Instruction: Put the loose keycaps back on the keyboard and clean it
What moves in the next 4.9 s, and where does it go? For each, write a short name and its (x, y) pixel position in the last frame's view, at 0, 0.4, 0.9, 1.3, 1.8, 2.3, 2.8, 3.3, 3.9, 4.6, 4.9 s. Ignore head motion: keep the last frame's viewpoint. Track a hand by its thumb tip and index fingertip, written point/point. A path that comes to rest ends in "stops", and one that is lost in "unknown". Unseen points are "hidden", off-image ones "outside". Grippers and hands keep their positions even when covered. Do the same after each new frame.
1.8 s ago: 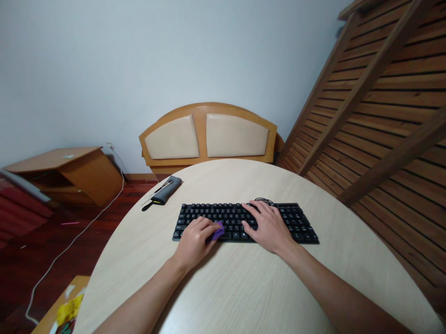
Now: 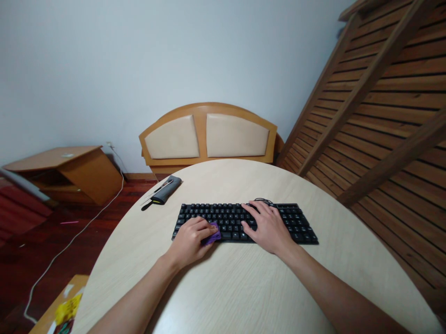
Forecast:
purple cleaning cloth: (214, 233) (201, 215) (193, 210) (199, 212) (204, 215) (215, 229) (219, 245) (202, 216) (211, 225) (207, 220) (196, 213)
left hand: (214, 238)/(220, 232) (202, 219)/(206, 212) (193, 212)/(196, 206) (197, 214)/(202, 207) (201, 217)/(208, 210) (214, 233)/(222, 224) (218, 244)/(228, 237) (197, 220)/(205, 212) (206, 229)/(215, 221) (203, 225)/(211, 217) (192, 216)/(197, 208)
right hand: (245, 220)/(242, 206) (245, 221)/(242, 206) (241, 226)/(238, 208) (240, 228)/(237, 210) (241, 226)/(238, 210) (244, 222)/(240, 207) (246, 221)/(242, 206) (245, 222)/(242, 207) (249, 217)/(245, 204) (249, 217)/(246, 204) (249, 220)/(245, 206)

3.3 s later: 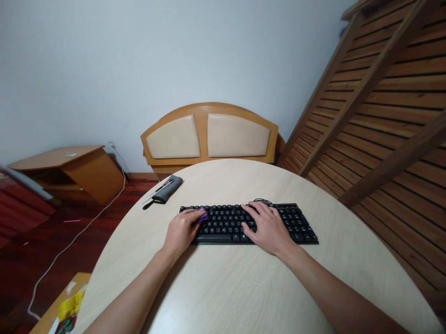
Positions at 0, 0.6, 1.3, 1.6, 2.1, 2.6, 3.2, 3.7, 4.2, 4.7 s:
black keyboard: (242, 224) (247, 221) (248, 221) (246, 222) (246, 222) (247, 221) (247, 221) (247, 221) (247, 221) (251, 219)
purple cleaning cloth: (203, 215) (211, 225) (208, 220) (196, 212) (201, 216) (206, 221) (206, 222) (207, 223) (207, 224) (210, 230)
left hand: (198, 220)/(206, 212) (207, 228)/(216, 221) (204, 225)/(212, 216) (193, 216)/(198, 208) (197, 221)/(204, 213) (201, 226)/(211, 218) (202, 227)/(212, 219) (203, 227)/(212, 219) (203, 228)/(213, 221) (207, 234)/(216, 227)
right hand: (246, 221)/(242, 207) (250, 216)/(246, 204) (250, 217)/(247, 204) (249, 220)/(245, 206) (250, 217)/(246, 205) (251, 216)/(247, 204) stops

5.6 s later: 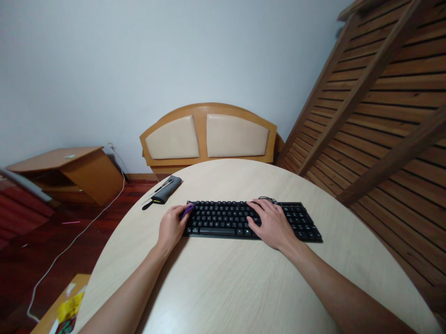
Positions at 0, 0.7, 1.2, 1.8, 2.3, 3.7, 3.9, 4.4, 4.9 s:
black keyboard: (250, 220) (249, 220) (250, 219) (252, 217) (255, 215) (237, 224) (229, 231) (227, 237) (227, 233)
purple cleaning cloth: (187, 210) (196, 215) (200, 224) (194, 215) (194, 216) (218, 233) (199, 211) (203, 218) (210, 224)
left hand: (188, 211)/(191, 206) (195, 217)/(198, 210) (199, 226)/(204, 219) (193, 219)/(199, 211) (192, 219)/(196, 213) (215, 234)/(221, 227) (196, 215)/(201, 209) (200, 221)/(204, 215) (204, 229)/(213, 221)
right hand: (250, 216)/(247, 204) (251, 215)/(247, 203) (251, 215)/(247, 203) (253, 212)/(250, 201) (255, 210)/(253, 200) (244, 228)/(238, 210) (237, 242)/(231, 218) (229, 258)/(226, 223) (228, 252)/(228, 220)

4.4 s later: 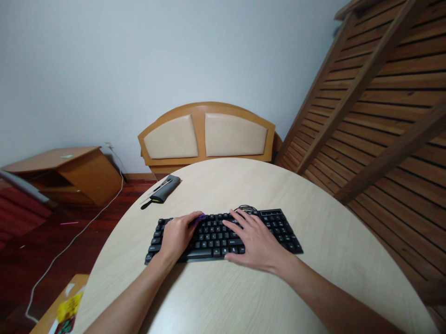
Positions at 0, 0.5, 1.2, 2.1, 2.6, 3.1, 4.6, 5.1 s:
black keyboard: (225, 236) (226, 232) (226, 228) (219, 237) (210, 233) (213, 227) (199, 240) (205, 233)
purple cleaning cloth: (201, 217) (208, 223) (215, 240) (206, 221) (200, 217) (204, 221) (206, 221) (210, 228)
left hand: (198, 220)/(203, 214) (203, 228)/(212, 220) (211, 243)/(223, 238) (201, 224)/(209, 216) (196, 220)/(204, 213) (201, 225)/(209, 217) (201, 224)/(209, 217) (206, 232)/(217, 225)
right hand: (228, 256)/(224, 222) (226, 251)/(227, 218) (226, 247)/(228, 216) (227, 260)/(220, 225) (237, 256)/(228, 219) (234, 247)/(232, 213) (232, 262)/(224, 223) (234, 253)/(228, 218)

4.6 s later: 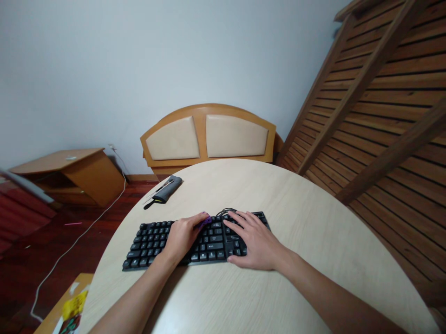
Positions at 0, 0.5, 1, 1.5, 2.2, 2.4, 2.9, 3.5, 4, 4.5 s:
black keyboard: (200, 239) (205, 233) (207, 230) (199, 239) (192, 242) (192, 242) (193, 241) (198, 235) (198, 234) (182, 247)
purple cleaning cloth: (206, 221) (210, 227) (217, 249) (201, 217) (207, 221) (207, 221) (209, 225) (217, 249) (207, 233) (204, 221)
left hand: (201, 224)/(210, 217) (206, 231)/(217, 225) (216, 250)/(229, 247) (199, 220)/(205, 210) (203, 225)/(211, 217) (202, 224)/(210, 217) (205, 229)/(215, 223) (216, 252)/(227, 249) (210, 235)/(217, 229) (205, 223)/(211, 215)
right hand: (232, 261)/(225, 222) (234, 253)/(228, 218) (236, 250)/(230, 216) (229, 262)/(223, 222) (241, 264)/(229, 221) (238, 262)/(228, 219) (239, 260)/(229, 217) (241, 254)/(233, 213) (241, 253)/(232, 214) (237, 269)/(223, 222)

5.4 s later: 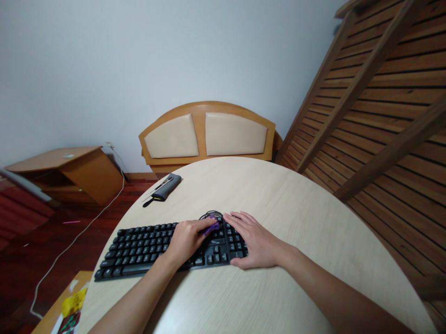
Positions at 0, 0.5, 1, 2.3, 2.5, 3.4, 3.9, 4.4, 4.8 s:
black keyboard: (178, 246) (180, 244) (182, 241) stops
purple cleaning cloth: (213, 225) (214, 228) (216, 231) (219, 243) (220, 244) (222, 255) (222, 256) (217, 264) (214, 252)
left hand: (209, 230)/(218, 222) (210, 231)/(220, 224) (211, 236)/(222, 229) (217, 246)/(228, 242) (218, 249)/(229, 245) (223, 260)/(234, 257) (223, 263)/(233, 259) (219, 271)/(229, 267) (217, 256)/(225, 251)

